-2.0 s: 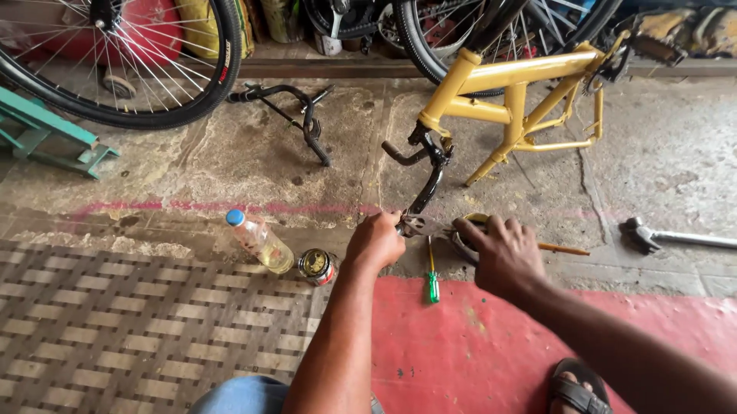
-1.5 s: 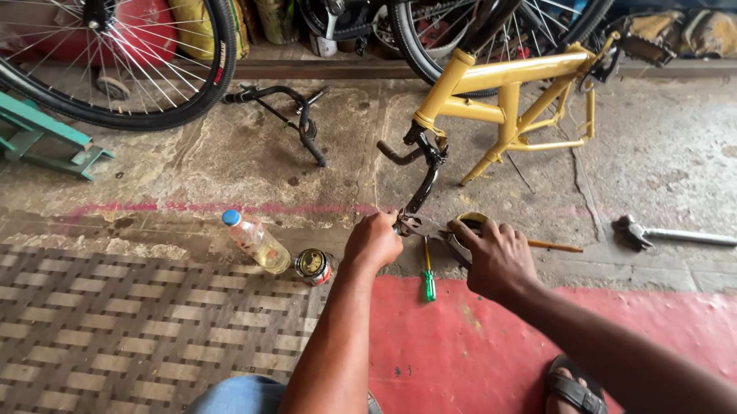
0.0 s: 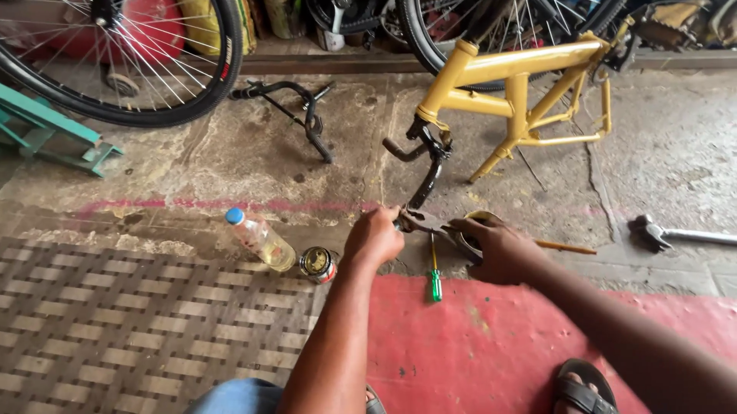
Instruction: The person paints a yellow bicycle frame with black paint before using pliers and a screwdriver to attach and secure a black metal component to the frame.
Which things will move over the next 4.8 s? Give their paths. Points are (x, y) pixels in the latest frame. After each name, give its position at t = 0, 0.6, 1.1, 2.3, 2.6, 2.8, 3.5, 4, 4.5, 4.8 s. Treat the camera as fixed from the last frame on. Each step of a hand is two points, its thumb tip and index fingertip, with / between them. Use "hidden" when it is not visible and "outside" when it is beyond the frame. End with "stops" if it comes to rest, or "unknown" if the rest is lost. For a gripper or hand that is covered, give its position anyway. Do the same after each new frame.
right hand: (479, 270)/(456, 223) (469, 283)/(450, 231) (479, 271)/(454, 223) (473, 276)/(448, 225) (471, 271)/(450, 217) (463, 275)/(452, 236) (482, 269)/(458, 220) (480, 271)/(457, 225) (475, 274)/(454, 227) (480, 270)/(473, 227)

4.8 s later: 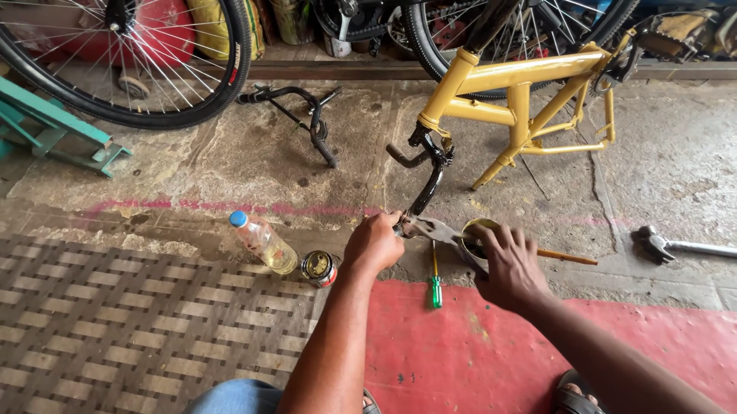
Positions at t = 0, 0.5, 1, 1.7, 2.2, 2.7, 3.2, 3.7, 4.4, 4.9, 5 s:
left hand: (392, 240)/(395, 212) (403, 234)/(390, 235) (388, 236)/(395, 225) (392, 235)/(395, 222) stops
right hand: (478, 274)/(471, 231) (472, 270)/(466, 255) (477, 272)/(461, 246) (477, 272)/(451, 240) (480, 271)/(459, 243) (488, 258)/(454, 232) (483, 259)/(457, 236) (482, 263)/(455, 232) (475, 272)/(455, 238) (487, 260)/(457, 231) (486, 267)/(457, 234)

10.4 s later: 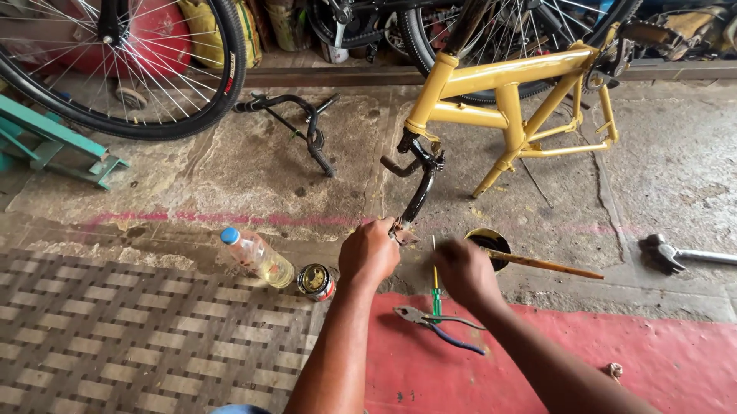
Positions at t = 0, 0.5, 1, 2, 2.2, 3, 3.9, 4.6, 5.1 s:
blue-handled metal pliers: (438, 325) (438, 325) (438, 325) (438, 325) (438, 325) (438, 325) (438, 325) (435, 323) (469, 267)
left hand: (390, 240)/(391, 223) (386, 243)/(394, 226) (397, 233)/(397, 222) (397, 235)/(399, 222) (396, 234)/(397, 223) (396, 237)/(398, 224) (402, 235)/(399, 223) (413, 236)/(401, 227) (412, 240)/(399, 229)
right hand: (433, 259)/(436, 251) (398, 226)/(406, 224) (406, 227)/(411, 220) (409, 229)/(413, 224) (410, 229)/(413, 225) (409, 230)/(413, 226) (416, 230)/(422, 227) (453, 340)/(444, 326) (496, 295)/(486, 284)

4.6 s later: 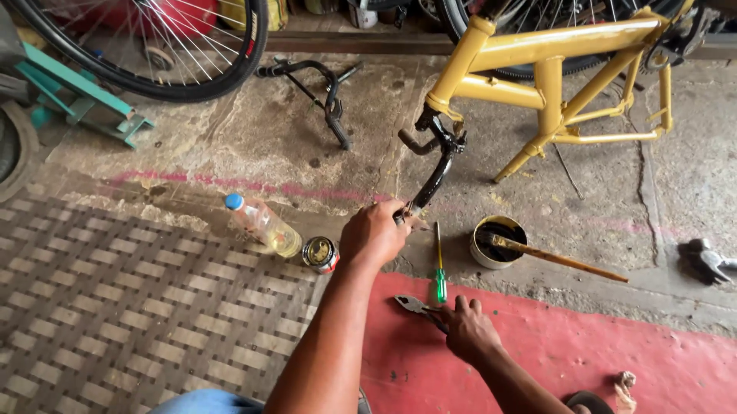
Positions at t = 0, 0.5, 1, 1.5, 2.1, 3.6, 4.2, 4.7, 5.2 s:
blue-handled metal pliers: (433, 313) (466, 259) (462, 243) (458, 232) (455, 242) (461, 242) (457, 237) (464, 226) (455, 232)
left hand: (414, 223)/(404, 212) (411, 226)/(399, 214) (404, 226)/(405, 218) stops
right hand: (453, 331)/(446, 316) (498, 291)/(489, 278) (479, 279)/(482, 262) (496, 261)/(469, 230) (478, 274)/(460, 244) (480, 282)/(474, 259) (495, 265)/(468, 237) (501, 258)/(470, 223) (490, 265)/(467, 235)

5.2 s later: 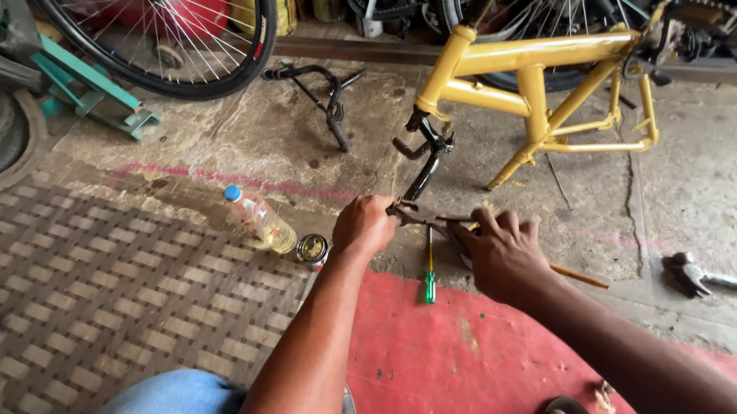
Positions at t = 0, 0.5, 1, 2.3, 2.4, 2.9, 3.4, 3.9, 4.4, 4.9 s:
right hand: (478, 260)/(457, 230) (468, 268)/(451, 244) (471, 272)/(458, 251) (470, 273)/(454, 242) (483, 266)/(460, 239) (481, 262)/(463, 232) (483, 261)/(459, 229) (478, 269)/(457, 239) (472, 270)/(453, 242) (481, 270)/(458, 243)

